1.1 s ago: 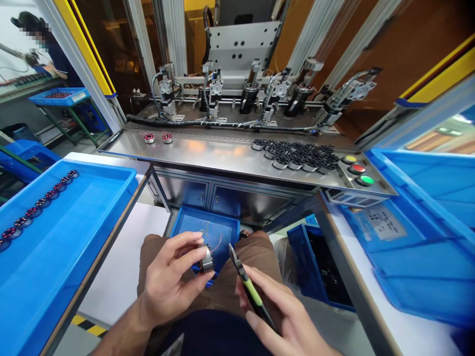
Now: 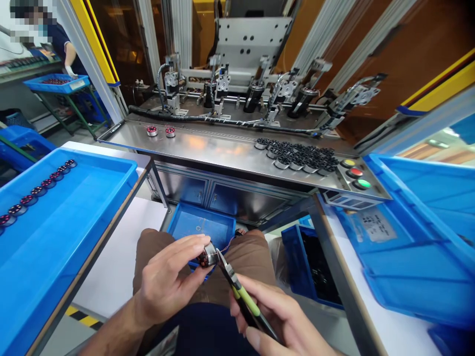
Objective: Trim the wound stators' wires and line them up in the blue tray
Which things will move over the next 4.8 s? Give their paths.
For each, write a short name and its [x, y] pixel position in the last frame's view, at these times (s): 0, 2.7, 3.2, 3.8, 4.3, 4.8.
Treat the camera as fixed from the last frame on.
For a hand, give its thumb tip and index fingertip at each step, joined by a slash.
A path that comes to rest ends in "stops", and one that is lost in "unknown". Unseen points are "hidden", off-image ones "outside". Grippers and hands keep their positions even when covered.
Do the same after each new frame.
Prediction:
green and black cutting pliers: [243, 295] hidden [205, 148] [206, 138] [209, 136] [217, 146]
red wound stator: [208, 256] outside outside hidden hidden hidden
red wound stator: [152, 131] [152, 131] [152, 131] [144, 125] [147, 177] [201, 254]
left hand: [206, 267]/[205, 247] [21, 273]/[10, 268] [116, 143]/[112, 135] [146, 116]/[146, 114] [159, 185]/[150, 169] [202, 269]/[187, 231]

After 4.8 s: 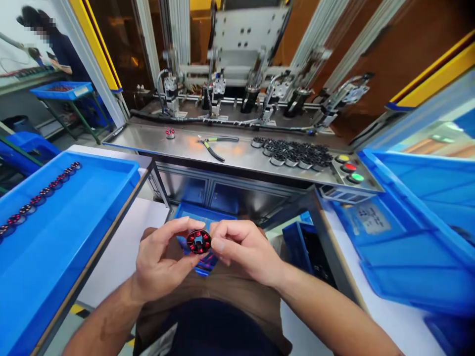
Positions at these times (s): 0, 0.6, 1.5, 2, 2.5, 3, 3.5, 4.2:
red wound stator: [199, 242] [205, 249] [209, 253] [219, 257] [215, 252] [214, 258] [211, 258] [208, 254]
left hand: [200, 256]/[184, 219] [206, 261]/[193, 220] [213, 271]/[199, 220] [218, 276]/[209, 230] [218, 290]/[220, 237] [223, 267]/[221, 243] [218, 262]/[218, 243] [216, 263]/[215, 237]
right hand: [215, 243]/[224, 256] [208, 285]/[207, 281] [230, 281]/[241, 290] [230, 260]/[239, 267] [229, 256]/[235, 265] [234, 262]/[237, 261] [229, 252]/[229, 250] [228, 254]/[228, 264]

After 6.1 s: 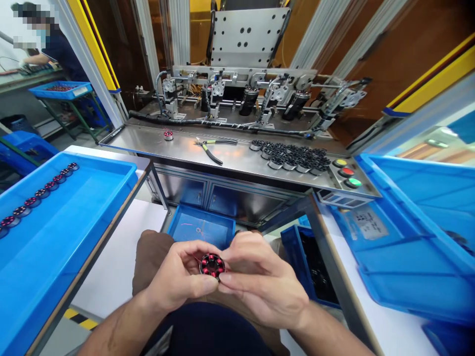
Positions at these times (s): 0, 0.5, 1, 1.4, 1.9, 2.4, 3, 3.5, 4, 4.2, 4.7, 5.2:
red wound stator: [212, 265] [209, 263] [208, 256] [210, 248] [211, 261] [216, 259] [216, 259] [219, 263] [222, 276] [223, 270] [221, 265] [220, 265]
left hand: [222, 286]/[226, 261] [225, 280]/[212, 248] [207, 280]/[214, 250] [196, 262]/[213, 242] [200, 274]/[212, 248] [222, 282]/[211, 251] [219, 277]/[208, 245] [212, 276]/[211, 254] [215, 270]/[229, 275] [226, 276]/[229, 269] [225, 278]/[228, 265] [201, 268]/[210, 238]
right hand: [223, 284]/[218, 281] [233, 269]/[224, 269] [224, 256]/[221, 264] [228, 250]/[223, 261] [228, 260]/[223, 268] [229, 248]/[229, 268] [225, 247]/[226, 265] [229, 246]/[229, 264] [239, 279]/[232, 281] [241, 284]/[241, 265] [233, 280]/[226, 264] [236, 256]/[232, 265]

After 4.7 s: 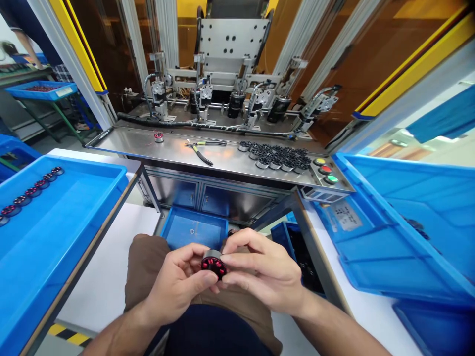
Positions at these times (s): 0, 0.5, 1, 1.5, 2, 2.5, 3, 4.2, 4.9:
red wound stator: [214, 264] [213, 264] [208, 248] [208, 246] [214, 261] [220, 248] [203, 234] [208, 245] [207, 249]
left hand: [218, 276]/[220, 263] [194, 268]/[202, 238] [210, 268]/[204, 241] [211, 260]/[220, 241] [208, 245]/[234, 267] [217, 264]/[213, 237] [207, 252]/[196, 234] [212, 260]/[211, 231] [209, 259]/[212, 237]
right hand: [226, 278]/[219, 262] [228, 254]/[224, 263] [231, 245]/[228, 253] [235, 243]/[231, 253] [236, 249]/[233, 261] [239, 240]/[236, 250] [211, 252]/[212, 269] [235, 251]/[235, 257] [246, 237]/[244, 245]

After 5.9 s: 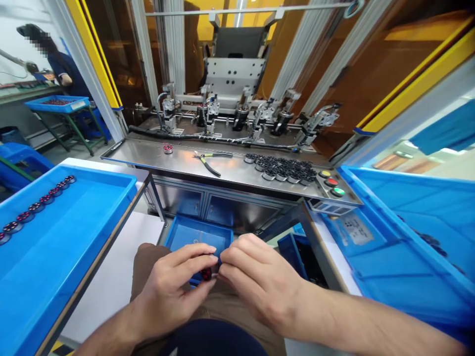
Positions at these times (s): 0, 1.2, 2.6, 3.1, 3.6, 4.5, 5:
green and black cutting pliers: [209, 160] [225, 160] [225, 288] [222, 287] [222, 284] [235, 287] [230, 296]
red wound stator: [208, 271] [165, 255] [194, 253] [194, 253] [197, 259] stops
left hand: [207, 278]/[221, 261] [173, 267]/[170, 240] [189, 259]/[192, 244] [193, 264]/[197, 250] [195, 271]/[199, 256] [197, 274]/[199, 256] [194, 272]/[194, 251]
right hand: [230, 286]/[220, 289] [229, 148]/[220, 165] [230, 303]/[215, 264] [230, 301]/[211, 265] [228, 303]/[212, 262] [242, 313]/[224, 267] [244, 333]/[217, 276]

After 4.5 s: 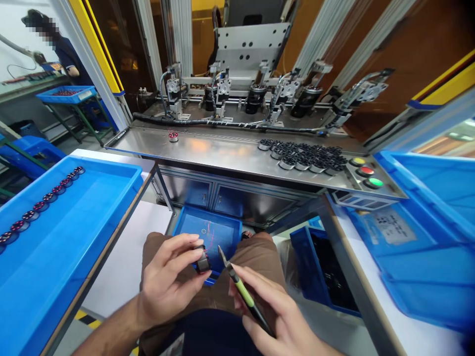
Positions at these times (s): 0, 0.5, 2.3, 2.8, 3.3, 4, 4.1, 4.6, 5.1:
green and black cutting pliers: [242, 288] [233, 298] hidden hidden [209, 156] [206, 142] [206, 142] [208, 135] [218, 147]
red wound stator: [202, 259] [200, 257] [110, 299] outside hidden hidden hidden hidden hidden
red wound stator: [173, 136] [173, 136] [173, 136] [173, 136] [173, 136] [173, 136] [169, 138] [172, 170] [209, 264]
left hand: [201, 270]/[203, 254] [198, 268]/[196, 249] [102, 317]/[106, 262] [18, 268]/[11, 263] [49, 240]/[41, 233] [168, 134]/[168, 131] [170, 135]/[170, 131] [178, 180]/[165, 149] [210, 278]/[192, 229]
right hand: [250, 313]/[231, 266] [251, 335]/[222, 275] unknown

